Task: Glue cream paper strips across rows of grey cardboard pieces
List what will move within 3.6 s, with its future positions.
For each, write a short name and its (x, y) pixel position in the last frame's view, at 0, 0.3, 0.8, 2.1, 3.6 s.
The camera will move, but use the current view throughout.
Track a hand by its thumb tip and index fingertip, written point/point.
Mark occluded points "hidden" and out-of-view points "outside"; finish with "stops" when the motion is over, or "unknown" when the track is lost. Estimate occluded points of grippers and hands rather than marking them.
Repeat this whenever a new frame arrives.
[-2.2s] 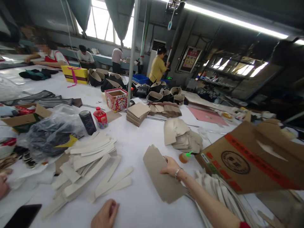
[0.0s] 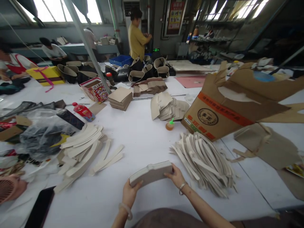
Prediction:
stack of grey cardboard pieces: (151, 174) (149, 173) (149, 175) (149, 177) (149, 179)
left hand: (141, 181)/(139, 176) (140, 182)/(137, 174) (135, 177)/(137, 173) (134, 172)/(135, 169) (136, 176)/(135, 171)
right hand: (166, 174)/(164, 165) (165, 176)/(163, 168) (165, 178)/(164, 168) (163, 163)/(166, 170) (164, 178)/(164, 173)

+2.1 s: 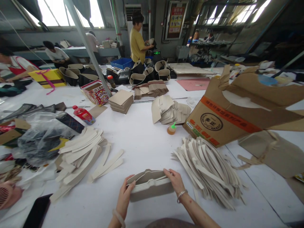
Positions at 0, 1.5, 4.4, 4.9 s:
stack of grey cardboard pieces: (150, 186) (151, 188) outside outside
left hand: (134, 181)/(135, 177) (137, 185)/(136, 179) outside outside
right hand: (165, 170)/(168, 178) (167, 187)/(166, 181) outside outside

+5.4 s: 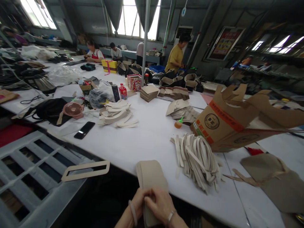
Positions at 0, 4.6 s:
stack of grey cardboard pieces: (152, 187) (152, 172)
left hand: (153, 189)/(155, 186) (148, 177)/(146, 171)
right hand: (153, 194)/(153, 192) (155, 179)/(153, 177)

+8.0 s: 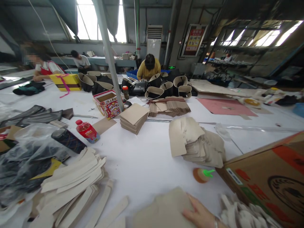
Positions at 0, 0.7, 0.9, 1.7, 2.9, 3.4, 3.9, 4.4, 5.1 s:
stack of grey cardboard pieces: (164, 212) (149, 164) (148, 169) (148, 176) (150, 172) (150, 173) (150, 174) (151, 178) (151, 180)
right hand: (179, 213)/(175, 206) (151, 151)/(152, 144) (152, 164)/(153, 155) (158, 165)/(161, 157) (165, 154)/(165, 150) (165, 163)/(163, 156) (165, 166)/(164, 159) (164, 171)/(165, 162) (167, 173)/(167, 164)

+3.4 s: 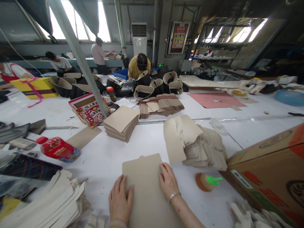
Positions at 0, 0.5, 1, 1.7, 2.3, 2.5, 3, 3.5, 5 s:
stack of grey cardboard pieces: (146, 191) (146, 194) (147, 198) (148, 202) (148, 208) (148, 209) (149, 213) (151, 219) outside
left hand: (130, 187)/(126, 178) (130, 191)/(125, 178) (132, 201)/(127, 186) (132, 205)/(128, 189) (129, 217)/(125, 198) (130, 220)/(125, 200) (131, 226)/(126, 206) outside/(129, 209) outside
right hand: (163, 175)/(160, 166) (163, 178)/(161, 169) (163, 185)/(163, 173) (166, 189)/(165, 176) (164, 196)/(162, 184) (165, 198)/(162, 186) (167, 205)/(164, 190) (167, 208)/(165, 193) outside/(172, 210)

